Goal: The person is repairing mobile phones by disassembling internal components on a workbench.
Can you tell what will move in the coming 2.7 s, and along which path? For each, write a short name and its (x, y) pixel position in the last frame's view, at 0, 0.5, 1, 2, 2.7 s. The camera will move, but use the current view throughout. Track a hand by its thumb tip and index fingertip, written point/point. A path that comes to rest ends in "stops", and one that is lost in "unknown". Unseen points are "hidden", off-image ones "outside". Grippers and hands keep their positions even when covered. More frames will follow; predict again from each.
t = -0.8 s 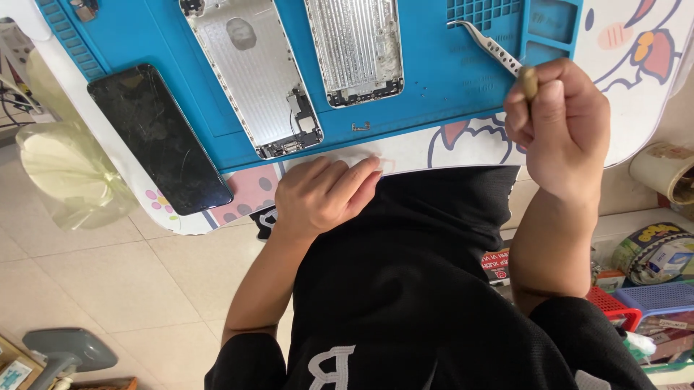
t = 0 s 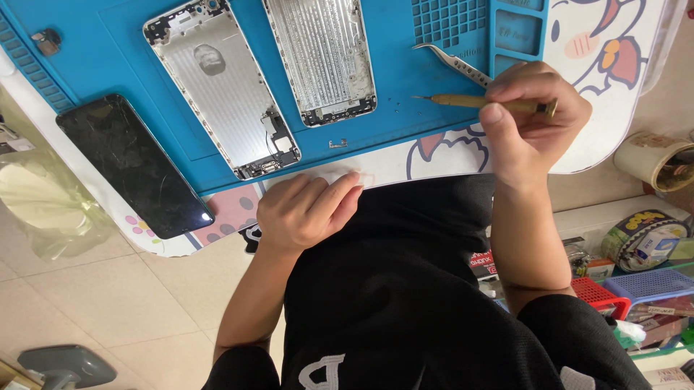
gold precision screwdriver: (486, 103) (474, 110) (474, 110) (413, 164) (411, 166)
left hand: (355, 185)/(351, 171) (354, 184)/(351, 172) (355, 186)/(349, 174) (352, 185)/(341, 176) (347, 182)/(336, 181)
right hand: (488, 104)/(498, 99) (479, 99)/(464, 98) (482, 99)/(468, 97) (419, 159)/(407, 156) (413, 164)/(406, 159)

